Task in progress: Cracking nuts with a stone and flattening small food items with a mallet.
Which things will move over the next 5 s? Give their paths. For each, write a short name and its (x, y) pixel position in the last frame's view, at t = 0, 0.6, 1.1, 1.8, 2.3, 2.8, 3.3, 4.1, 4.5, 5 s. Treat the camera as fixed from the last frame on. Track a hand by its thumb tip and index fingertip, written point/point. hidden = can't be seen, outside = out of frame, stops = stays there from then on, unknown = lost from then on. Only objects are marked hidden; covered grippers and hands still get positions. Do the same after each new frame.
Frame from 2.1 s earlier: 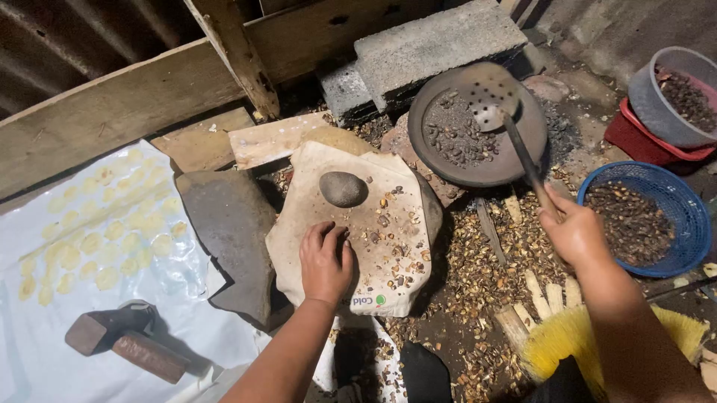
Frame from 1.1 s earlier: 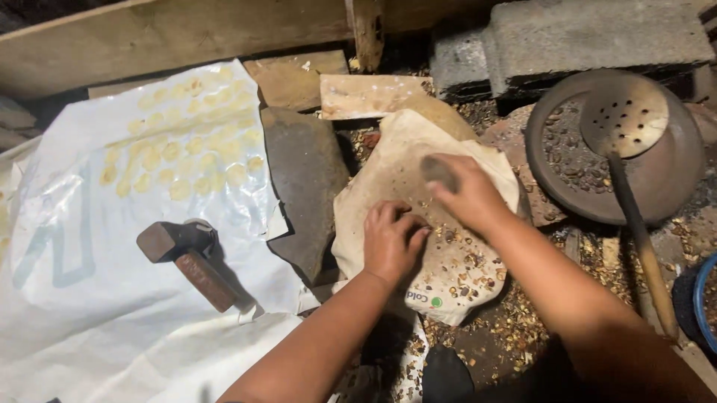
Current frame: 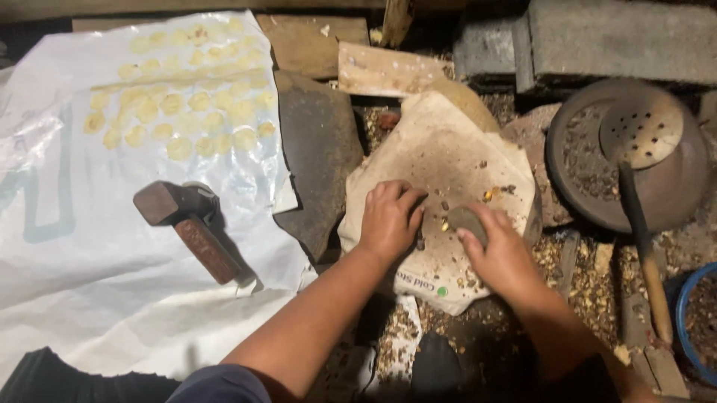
round grey stone: (467, 224) (457, 202) (454, 200) (443, 207) (454, 204) (446, 204) (434, 217) (429, 205) (428, 214) (433, 206)
left hand: (423, 210)/(424, 195) (429, 209)/(422, 205) (419, 213)/(416, 196) (411, 213)/(413, 200) (415, 212)/(414, 203) (413, 213)/(414, 204) (408, 220)/(410, 201) (399, 221)/(399, 202) (410, 214)/(407, 209) (400, 218)/(398, 208)
right hand: (459, 234)/(464, 204) (453, 213)/(455, 185) (448, 210)/(454, 181) (442, 224)/(446, 192) (439, 216)/(446, 186) (439, 223)/(438, 192) (434, 236)/(432, 210) (427, 222)/(429, 191) (432, 235)/(430, 203) (431, 218)/(431, 187)

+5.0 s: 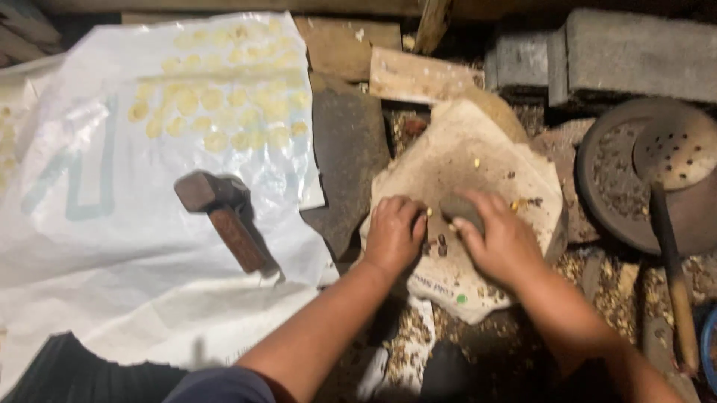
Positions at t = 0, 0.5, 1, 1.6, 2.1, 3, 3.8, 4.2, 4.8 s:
round grey stone: (460, 210) (459, 209) (457, 193) (447, 207) (448, 187) (522, 189) stops
handful of yellow nut kernels: hidden hidden hidden hidden (443, 231) (443, 231) (443, 231) (509, 244) (460, 242)
left hand: (425, 220)/(424, 210) (441, 201)/(437, 195) (406, 205)/(413, 196) (425, 198)/(425, 193) (419, 203)/(418, 192) (406, 190)/(411, 189) (418, 197)/(416, 200) (447, 227)/(453, 225) (411, 223)/(415, 231)
right hand: (457, 222)/(459, 192) (462, 226)/(458, 194) (453, 209)/(463, 173) (448, 228)/(447, 197) (443, 199)/(453, 172) (470, 170)/(475, 170) (485, 249)/(480, 239) (504, 261)/(496, 253) (455, 253)/(453, 241)

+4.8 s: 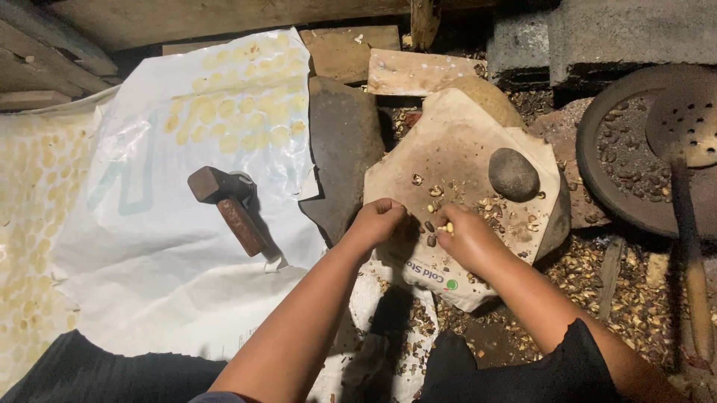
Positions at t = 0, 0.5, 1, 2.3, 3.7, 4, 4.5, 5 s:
metal mallet with wooden handle: (227, 203) (227, 203) (227, 203) (210, 155) (195, 133) (185, 139) (171, 145) (32, 67)
handful of yellow nut kernels: (447, 227) (399, 218) (432, 226) hidden hidden hidden hidden hidden
left hand: (399, 211)/(405, 219) (386, 190)/(409, 199) (425, 208)/(447, 204) (199, 159)/(198, 158) (165, 170)/(161, 166) (156, 171)/(161, 170) (148, 181)/(147, 176) (161, 160)/(150, 144)
right hand: (438, 237)/(437, 226) (439, 209)/(440, 205) (467, 203)/(462, 191) (200, 176)/(232, 177) (191, 152)/(219, 146) (184, 157)/(205, 151) (173, 162)/(190, 155) (52, 91)/(38, 81)

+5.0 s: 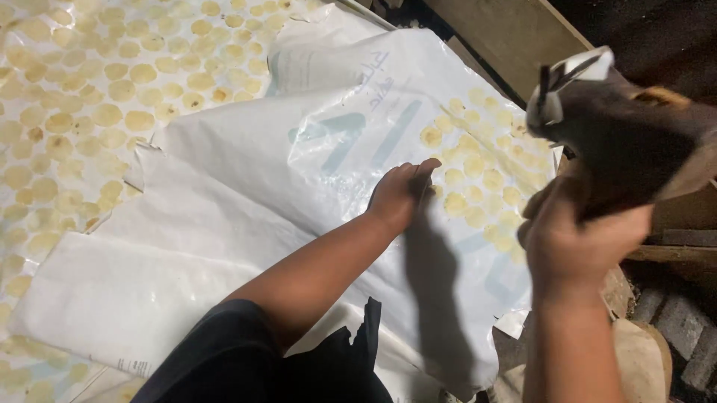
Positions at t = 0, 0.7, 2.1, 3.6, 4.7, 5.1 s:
metal mallet with wooden handle: (611, 146) (451, 180) (526, 135) (471, 112) (479, 323) (520, 292)
left hand: (430, 190)/(437, 168) (392, 177)/(401, 169) (401, 189)/(400, 166) (379, 162)/(377, 166) (424, 253)/(425, 206) (455, 244)/(457, 198)
right hand: (569, 160)/(585, 150) (439, 200)/(459, 207) (495, 166)/(513, 150) (453, 146)/(467, 149) (456, 339)/(478, 339) (496, 304)/(513, 310)

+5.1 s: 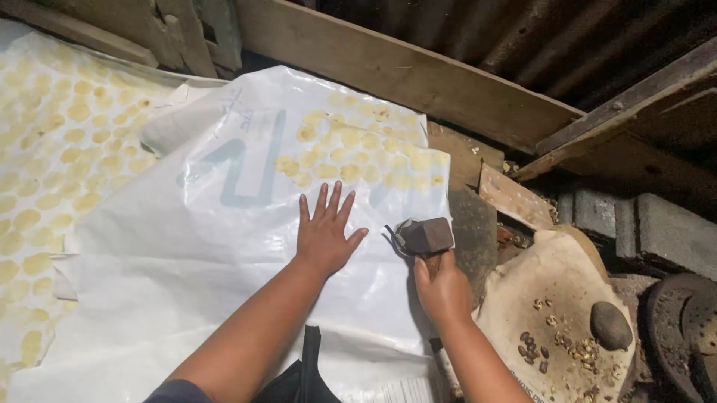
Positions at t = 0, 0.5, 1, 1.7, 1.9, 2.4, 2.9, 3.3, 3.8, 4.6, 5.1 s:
round grey stone: (611, 326) (611, 326) (611, 326) (611, 326) (611, 326) (611, 326) (611, 326) (611, 326) (596, 301) (574, 343) (574, 349)
slotted metal ladle with wooden handle: hidden outside outside outside outside outside (703, 371) stops
left hand: (363, 228)/(348, 190) (334, 290)/(336, 243) (269, 291)/(255, 285) outside/(405, 390) (394, 399)/(394, 383) (397, 397)/(397, 382) outside/(510, 383) (530, 352)/(561, 339) (553, 343)/(558, 339) (548, 337)/(547, 327) (546, 336)/(546, 322)
right hand: (418, 262)/(437, 260) (643, 366)/(660, 369) outside outside outside outside (666, 389)/(649, 371) (564, 360)/(561, 341) (584, 317)/(595, 292) (572, 354)/(579, 330) (574, 359)/(581, 336)

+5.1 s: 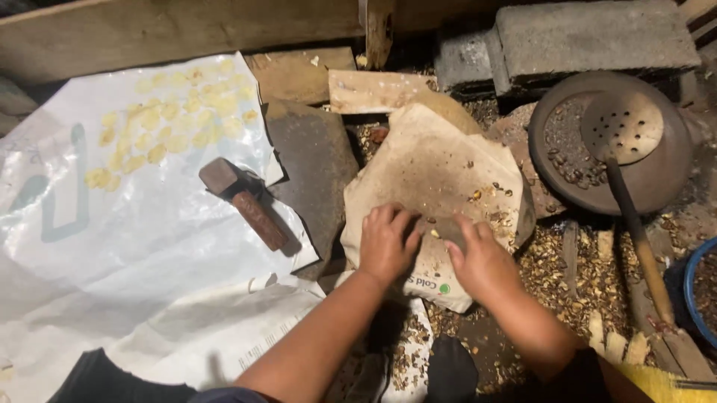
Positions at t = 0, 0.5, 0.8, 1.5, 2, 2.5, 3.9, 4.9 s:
round grey stone: (451, 231) (447, 208) (434, 220) (433, 206) (420, 205) (427, 210) (415, 192) (414, 196)
left hand: (418, 231)/(413, 217) (407, 224)/(407, 218) (419, 217)/(414, 212) (405, 217)/(406, 209) (393, 222)/(399, 214) (395, 214)/(392, 191) (395, 248)/(394, 239) (396, 224)/(392, 212)
right hand: (447, 242)/(453, 215) (439, 222)/(453, 199) (435, 234)/(438, 206) (428, 223)/(432, 197) (422, 221)/(423, 192) (431, 223)/(431, 197) (418, 206)/(420, 177) (417, 206)/(419, 180)

